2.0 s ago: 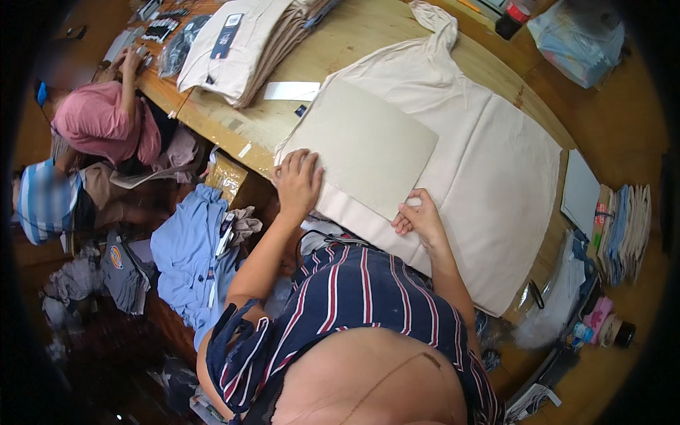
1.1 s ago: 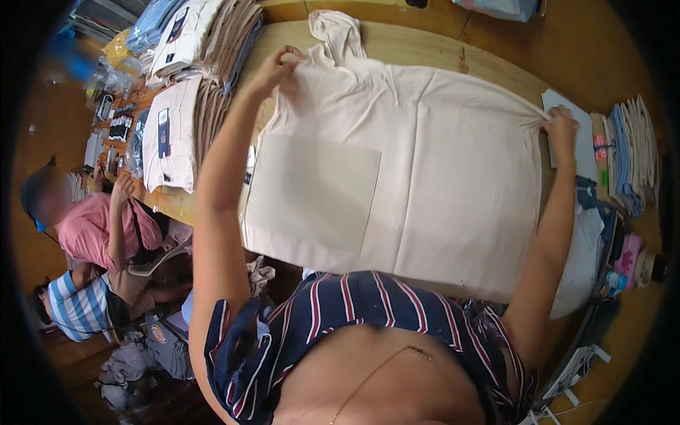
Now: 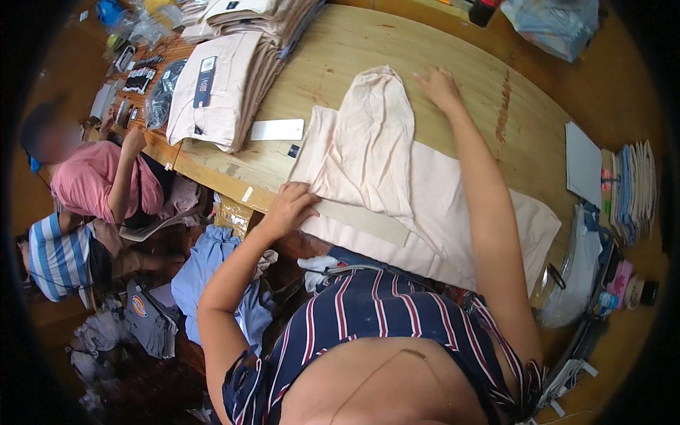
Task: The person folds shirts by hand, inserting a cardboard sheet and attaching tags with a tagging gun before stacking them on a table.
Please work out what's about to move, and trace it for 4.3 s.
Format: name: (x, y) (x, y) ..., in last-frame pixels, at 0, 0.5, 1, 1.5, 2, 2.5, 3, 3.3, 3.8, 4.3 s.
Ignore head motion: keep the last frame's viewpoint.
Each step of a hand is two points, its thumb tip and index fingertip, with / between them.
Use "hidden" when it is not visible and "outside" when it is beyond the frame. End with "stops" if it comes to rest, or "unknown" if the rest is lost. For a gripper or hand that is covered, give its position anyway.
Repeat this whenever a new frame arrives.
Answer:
cream long-sleeved shirt: (409, 202) (414, 198) (420, 213) (407, 214) (392, 238) stops
left hand: (315, 215)/(316, 199) (305, 195)/(304, 171) (341, 164)/(344, 125) (371, 159)/(361, 133) (355, 117)/(335, 95) unknown
right hand: (417, 75)/(428, 70) (303, 313)/(298, 293) (512, 223)/(519, 213) (529, 196)/(540, 186) (519, 143)/(528, 132) unknown

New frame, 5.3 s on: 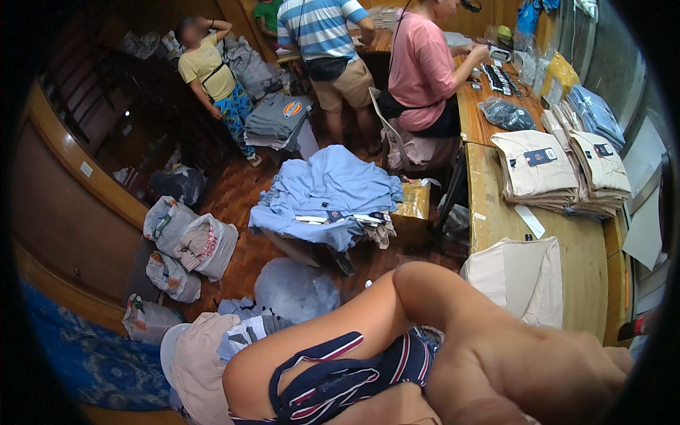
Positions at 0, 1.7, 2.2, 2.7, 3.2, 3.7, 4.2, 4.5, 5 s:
left hand: (484, 366)/(488, 366) (371, 194)/(366, 175) (385, 257)/(388, 247) (370, 291)/(372, 276) (376, 280)/(372, 256) (347, 251)/(331, 230) (359, 287)/(361, 278) (358, 300)/(359, 293) (358, 311)/(361, 304)

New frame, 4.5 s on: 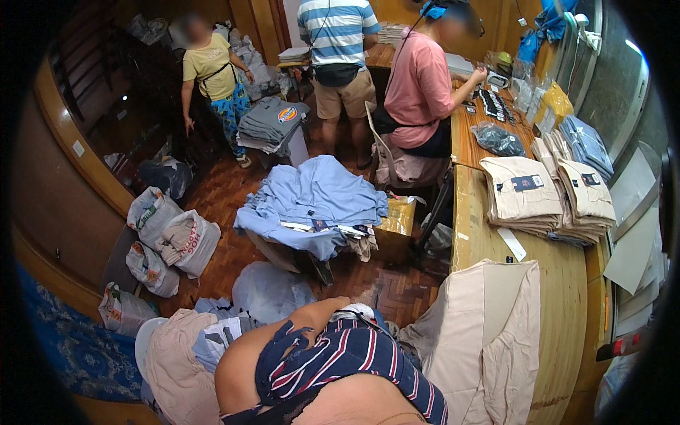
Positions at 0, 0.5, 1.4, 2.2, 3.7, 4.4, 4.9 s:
left hand: (337, 308)/(338, 302) (336, 318)/(340, 312) (454, 383)/(524, 331) (214, 161)/(213, 151) (318, 298)/(314, 296) (330, 306)/(328, 302) (345, 278)/(347, 271)

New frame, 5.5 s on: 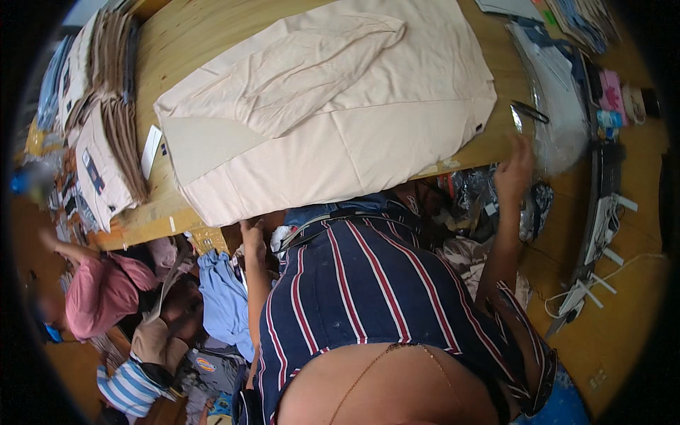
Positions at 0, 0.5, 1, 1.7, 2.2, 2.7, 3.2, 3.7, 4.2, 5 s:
cream long-sleeved shirt: (329, 112) (334, 113) (310, 65) (329, 67) (332, 91) (294, 109) (276, 108) (273, 114) (297, 103) (288, 117)
left hand: (259, 217)/(250, 208) (243, 261)/(244, 249) (133, 126)/(139, 114) (316, 106)/(318, 75) (326, 134)/(328, 101) (207, 193)/(191, 181) (201, 190)/(192, 183) (199, 191)/(181, 179) (192, 197)/(174, 179) (344, 123)/(333, 85)
right hand: (508, 151)/(508, 129) (499, 130)/(494, 123) (479, 5)/outside (471, 54)/(473, 32) (444, 95)/(445, 92) (472, 88)/(468, 79) outside outside (445, 63)/(431, 57) (442, 108)/(459, 101)

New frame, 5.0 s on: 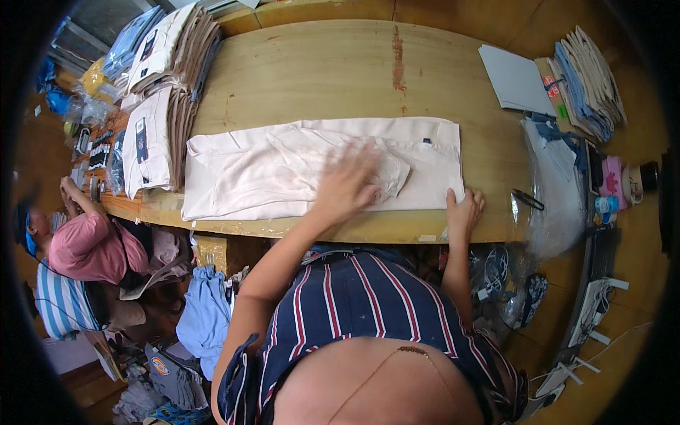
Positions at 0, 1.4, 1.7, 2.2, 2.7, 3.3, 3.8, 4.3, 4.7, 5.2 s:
cream long-sleeved shirt: (324, 168) (293, 175) (295, 171) (285, 163) (290, 161) (327, 184) (325, 181) (332, 175) (269, 88) (306, 172)
left hand: (368, 184)/(367, 151) (374, 183)/(360, 149) (373, 183)/(360, 149) (395, 201)/(393, 174) (382, 179)/(377, 153) (267, 217)/(267, 215) (262, 182)/(257, 186) (272, 182)/(260, 189) (206, 126)/(186, 120) (289, 229)/(279, 220)
right hand: (451, 189)/(467, 186) (375, 120)/(370, 116) (384, 100)/(382, 101) (416, 128)/(392, 119) (399, 128)/(381, 119) (300, 128)/(306, 120) (301, 112)/(305, 108) (306, 115)/(311, 100) (321, 38)/(313, 26) (382, 195)/(368, 192)

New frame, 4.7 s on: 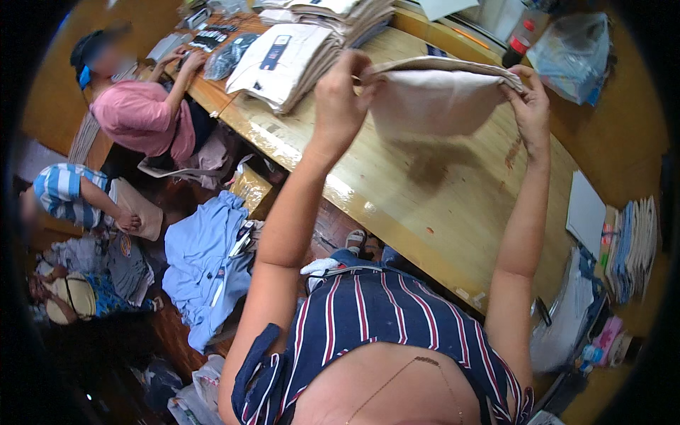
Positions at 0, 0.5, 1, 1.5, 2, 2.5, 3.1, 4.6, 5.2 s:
cream long-sleeved shirt: (438, 98) (412, 180) (404, 181) (404, 179) (399, 179) (405, 177) (399, 188) (393, 176) (395, 184)
black thread snips: (542, 311) (542, 311) (542, 311) (542, 311) (542, 311) (542, 311) (542, 311) (366, 189) (491, 189)
navy and white hang tag: (372, 131) (372, 131) (410, 188) (411, 171) stops
left hand: (379, 85)/(370, 68) (366, 214)/(364, 201) (372, 197)/(377, 181) (372, 170)/(369, 169) (290, 190)/(282, 190) (364, 175)/(361, 169) (347, 182)/(347, 180) (351, 182)/(352, 183) (322, 225)/(317, 225)
right hand: (496, 93)/(497, 80) (454, 238)/(445, 228) (418, 181)/(404, 177) (459, 170)/(449, 157) (546, 281)/(555, 273) (438, 198)/(436, 194) (446, 209)/(452, 202) (364, 196)/(367, 183) (482, 186)/(493, 181)

